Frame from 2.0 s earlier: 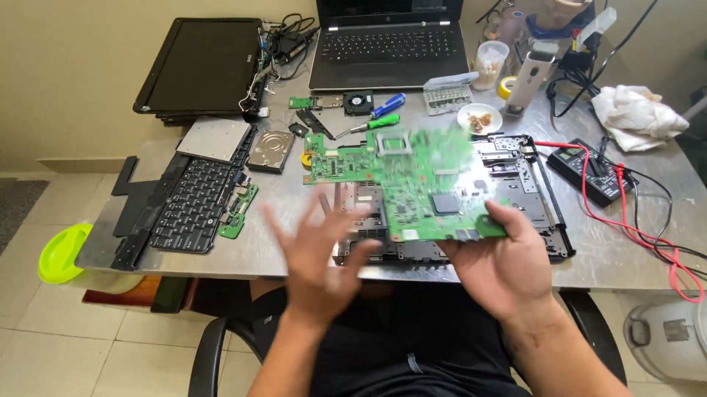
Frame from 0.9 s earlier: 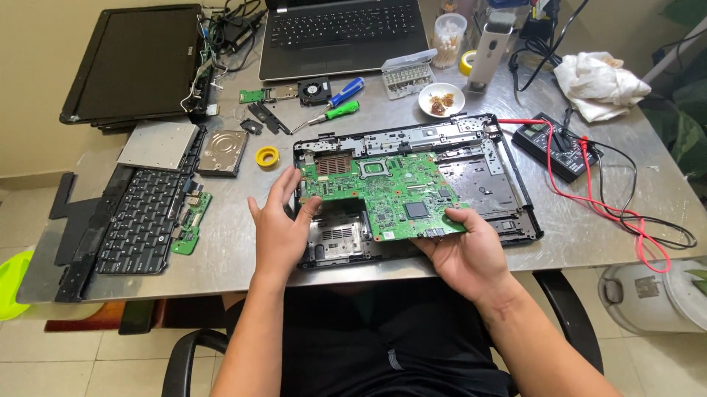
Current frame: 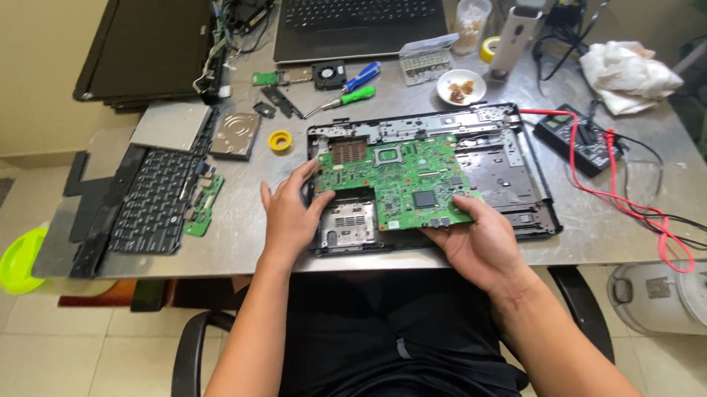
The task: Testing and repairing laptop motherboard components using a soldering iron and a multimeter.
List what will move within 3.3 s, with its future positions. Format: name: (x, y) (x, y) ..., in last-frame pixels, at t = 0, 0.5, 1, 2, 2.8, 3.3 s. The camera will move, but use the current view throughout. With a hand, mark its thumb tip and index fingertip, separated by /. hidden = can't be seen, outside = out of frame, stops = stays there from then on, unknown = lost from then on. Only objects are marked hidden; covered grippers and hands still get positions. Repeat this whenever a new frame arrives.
large green laptop motherboard: (402, 181) (400, 184) (401, 187) (397, 186) (382, 178) (478, 172)
left hand: (335, 193)/(315, 162) (326, 193)/(320, 169) (328, 195)/(322, 165) (328, 195)/(320, 169) (300, 211)/(279, 175) (395, 184)/(398, 155)
right hand: (453, 195)/(436, 183) (437, 241)/(442, 191) (452, 246)/(458, 199) (429, 252)/(438, 203) (429, 249)/(435, 198) (513, 242)/(530, 191)

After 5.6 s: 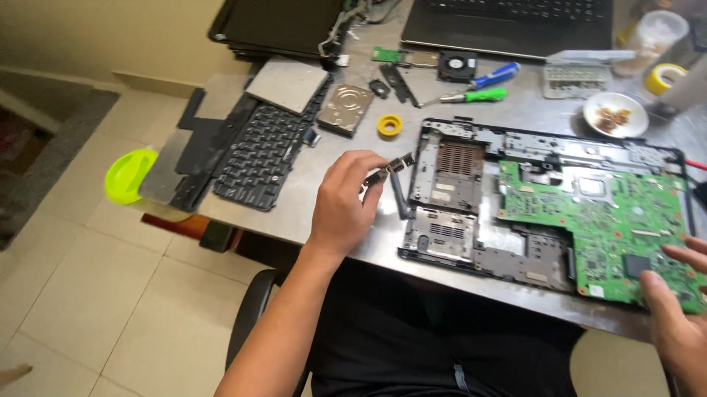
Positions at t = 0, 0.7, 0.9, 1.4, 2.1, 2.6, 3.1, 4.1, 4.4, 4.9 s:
large green laptop motherboard: (602, 221) (604, 223) (604, 222) (587, 227) (581, 233) stops
small green port daughterboard: (384, 172) (512, 201) (509, 204) (477, 209) (533, 181) (573, 138) (556, 154) (568, 154) (579, 153) (552, 127)
left hand: (379, 179)/(386, 163) (516, 192)/(518, 189) (514, 195)/(516, 190) (478, 200)/(481, 192) (522, 154)/(555, 155) (551, 144)/(553, 98) (530, 165)/(525, 145) (536, 157)/(539, 138) (542, 171)/(546, 138) (525, 137)/(535, 120)
right hand: (645, 273)/(667, 246) (598, 301)/(658, 247) (601, 303)/(651, 250) (588, 305)/(636, 261) (630, 272)/(667, 229) (612, 163)/(602, 140) (603, 178)/(599, 164) (611, 181)/(611, 161) (616, 190)/(633, 161) (628, 158)/(647, 115)

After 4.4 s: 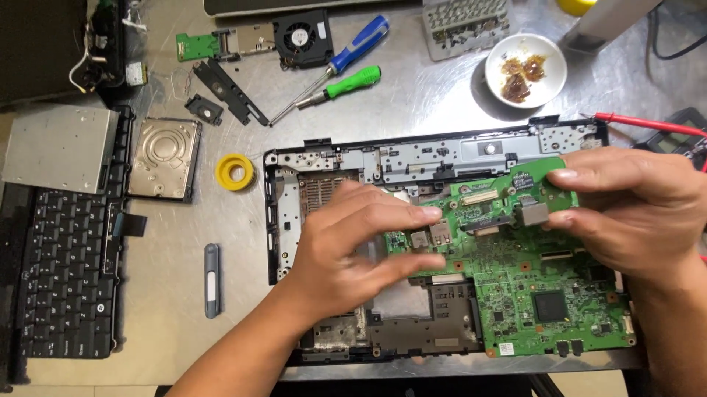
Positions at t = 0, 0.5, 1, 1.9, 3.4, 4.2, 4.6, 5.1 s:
small green port daughterboard: (486, 212) (436, 193) (298, 127) (298, 114) (390, 197) (394, 183) (381, 155) (413, 178)
gray pen-shaped craft knife: (212, 280) (212, 280) (212, 280) (90, 357) (470, 229) (469, 246) (600, 180) (481, 210)
left hand: (438, 268)/(431, 218) (401, 222)/(414, 166) (289, 136)/(297, 104) (293, 141)/(266, 87) (419, 237)/(418, 223) (421, 246)/(420, 219) (384, 202)/(404, 153) (402, 219)/(401, 140)
right hand: (545, 221)/(561, 176) (554, 198)/(575, 135) (349, 163)/(339, 137) (127, 332)/(14, 384) (501, 253)/(525, 213) (560, 278)/(507, 247) (628, 207)/(576, 165) (491, 222)/(469, 197)

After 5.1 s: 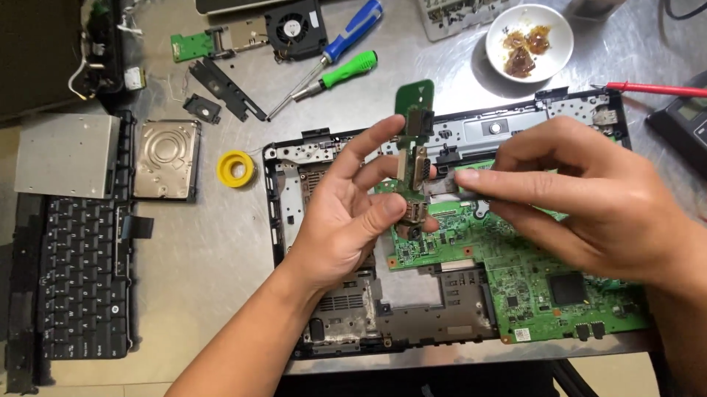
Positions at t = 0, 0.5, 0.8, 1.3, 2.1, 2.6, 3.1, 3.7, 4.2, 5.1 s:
small green port daughterboard: (413, 160) (405, 159) (407, 160) (419, 161) (415, 156) (415, 154) (399, 147) (407, 158) (411, 149) (412, 158)
gray pen-shaped craft knife: (486, 190) (484, 196) (484, 198) (488, 201) (480, 198) (479, 199) (529, 187) (530, 186) (522, 190) (514, 212)
left hand: (403, 202)/(399, 123) (408, 197)/(392, 123) (418, 206)/(396, 127) (428, 211)/(406, 144) (421, 206)/(398, 134) (419, 200)/(399, 130) (396, 185)/(385, 115) (385, 193)/(398, 124) (404, 208)/(392, 116) (420, 212)/(395, 130)
right hand: (497, 201)/(472, 176) (509, 208)/(496, 185) (490, 210)/(491, 190) (497, 211)/(497, 192) (491, 208)/(488, 188) (486, 204)/(485, 191) (522, 188)/(515, 169) (545, 179)/(515, 167) (519, 205)/(529, 167) (496, 214)/(499, 194)

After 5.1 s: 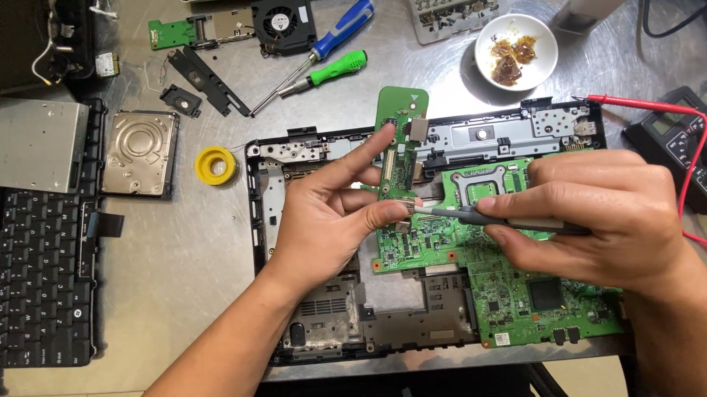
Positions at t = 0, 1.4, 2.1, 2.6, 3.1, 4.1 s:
small green port daughterboard: (399, 161) (412, 155) (414, 152) (417, 158) (397, 154) (377, 135)
gray pen-shaped craft knife: (499, 219) (499, 221) (493, 218) (488, 227) (524, 186) (509, 223)
left hand: (405, 216)/(382, 132) (406, 208)/(393, 146) (406, 207)/(393, 144) (408, 210)/(396, 148) (371, 191)/(384, 129) (379, 215)/(368, 129)
right hand: (482, 221)/(485, 201) (481, 216)/(489, 205) (481, 219)/(491, 202) (481, 233)/(486, 218) (570, 161)/(537, 163) (498, 229)/(515, 198)

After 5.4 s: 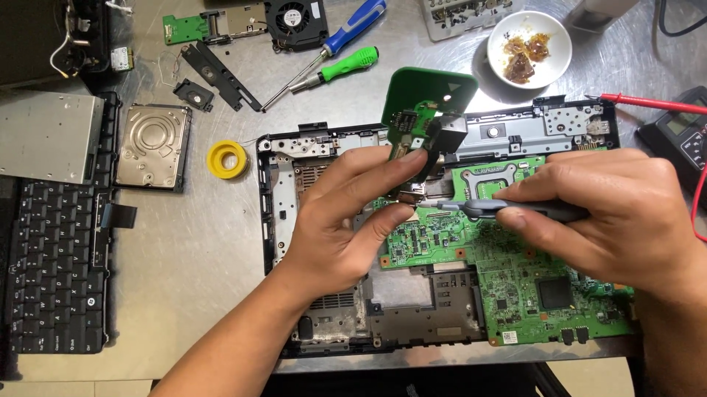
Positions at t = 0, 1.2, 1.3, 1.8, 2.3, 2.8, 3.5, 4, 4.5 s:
small green port daughterboard: (422, 138) (391, 134) (395, 133) (403, 128) (408, 130) (394, 134) (399, 182) (396, 196) (401, 194)
gray pen-shaped craft knife: (506, 208) (493, 205) (493, 204) (495, 200) (502, 191) (510, 191) (510, 193) (493, 209) (480, 209)
left hand: (410, 208)/(408, 159) (403, 208)/(373, 150) (406, 207)/(375, 150) (409, 205)/(382, 140) (414, 205)/(389, 135) (410, 203)/(362, 101) (413, 228)/(406, 153) (411, 246)/(417, 177) (413, 247)/(393, 146)
right hand: (502, 216)/(508, 201) (487, 229)/(502, 203) (486, 222)/(497, 199) (486, 215)/(494, 189) (486, 211)/(513, 187) (518, 188)/(518, 194) (510, 204)/(505, 181) (485, 227)/(480, 196) (483, 222)/(473, 200)

